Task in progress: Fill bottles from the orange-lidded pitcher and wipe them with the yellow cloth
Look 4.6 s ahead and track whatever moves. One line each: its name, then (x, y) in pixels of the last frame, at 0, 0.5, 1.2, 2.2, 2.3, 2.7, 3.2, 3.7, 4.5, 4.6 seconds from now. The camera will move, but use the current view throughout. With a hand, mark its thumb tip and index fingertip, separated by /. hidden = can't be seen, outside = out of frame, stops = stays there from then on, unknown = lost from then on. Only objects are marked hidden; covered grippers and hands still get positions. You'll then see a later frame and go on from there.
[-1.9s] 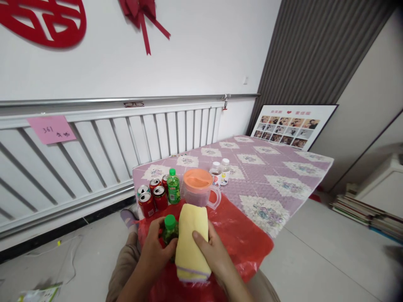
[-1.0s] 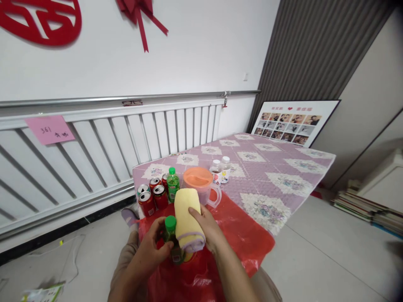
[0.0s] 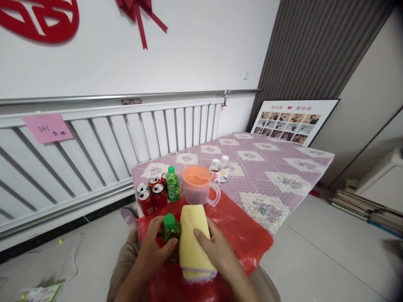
folded yellow cloth: (196, 242) (195, 250) (195, 238) (195, 235) (196, 239) (198, 237) (194, 225) (197, 240) stops
right hand: (195, 228)/(193, 216) (193, 234)/(191, 229) (194, 223)/(189, 221) (194, 220)/(189, 218) (194, 226)/(191, 223) (196, 224)/(193, 216) (192, 211)/(188, 208) (193, 228)/(190, 220) (192, 224)/(189, 222) (193, 228)/(190, 224)

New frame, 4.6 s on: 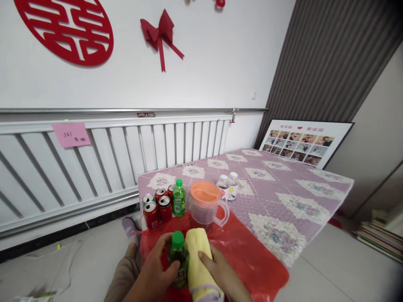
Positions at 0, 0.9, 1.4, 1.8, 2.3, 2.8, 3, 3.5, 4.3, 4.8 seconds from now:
folded yellow cloth: (202, 265) (201, 258) (203, 252) (199, 250) (201, 256) (200, 266) (203, 274) (198, 249) (202, 254) (193, 237)
right hand: (198, 249)/(195, 244) (198, 241)/(194, 237) (201, 233)/(196, 228) (195, 234)/(192, 231) (199, 240)/(196, 234) (199, 248)/(196, 244) (200, 255)/(197, 248) (197, 233)/(192, 228) (199, 238)/(196, 231) (191, 222)/(187, 218)

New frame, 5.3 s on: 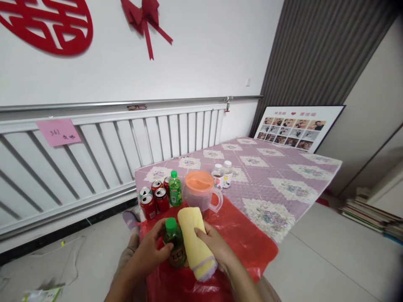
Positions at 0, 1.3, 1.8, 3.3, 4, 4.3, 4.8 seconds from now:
folded yellow cloth: (196, 243) (196, 244) (193, 231) (198, 246) (197, 251) (194, 254) (195, 260)
right hand: (193, 228)/(188, 223) (193, 232)/(189, 230) (191, 215)/(186, 207) (197, 230)/(194, 224) (197, 235)/(194, 229) (194, 241)/(195, 228) (194, 246)/(194, 234)

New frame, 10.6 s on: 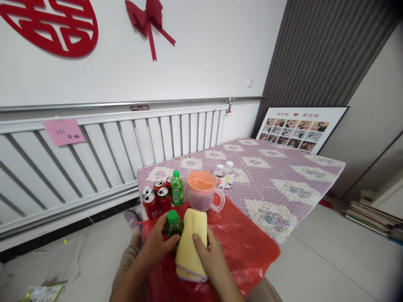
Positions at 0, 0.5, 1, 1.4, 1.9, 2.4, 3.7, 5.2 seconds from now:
green-capped green tea bottle: (174, 231) (175, 230) (175, 230) (175, 230) (176, 231) (174, 228) (175, 221) (188, 233)
folded yellow cloth: (192, 244) (192, 252) (191, 247) (192, 249) (192, 250) (192, 243) (186, 263) (203, 228)
left hand: (175, 236)/(173, 212) (176, 235)/(171, 211) (174, 235)/(171, 214) (175, 234)/(169, 216) (175, 236)/(170, 212) (177, 232)/(170, 215) (178, 231)/(178, 209) (184, 234)/(187, 209)
right hand: (195, 234)/(194, 225) (194, 239)/(193, 231) (195, 236)/(194, 228) (194, 236)/(194, 230) (196, 238)/(196, 229) (195, 234)/(203, 215) (186, 253)/(183, 232) (202, 220)/(196, 211)

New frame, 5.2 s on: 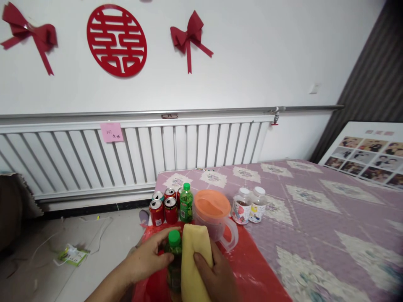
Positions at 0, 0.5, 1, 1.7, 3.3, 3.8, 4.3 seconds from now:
folded yellow cloth: (196, 263) (195, 266) (197, 267) (200, 269) (195, 274) (195, 278) (198, 276)
left hand: (170, 260)/(183, 230) (170, 265)/(178, 242) (176, 263)/(177, 230) (172, 270)/(184, 234) (174, 257)/(175, 234) unknown
right hand: (197, 252)/(195, 237) (197, 259)/(197, 236) (199, 256)/(198, 238) (198, 253)/(195, 239) (195, 261)/(191, 245) (195, 265)/(189, 253) (197, 259)/(192, 243)

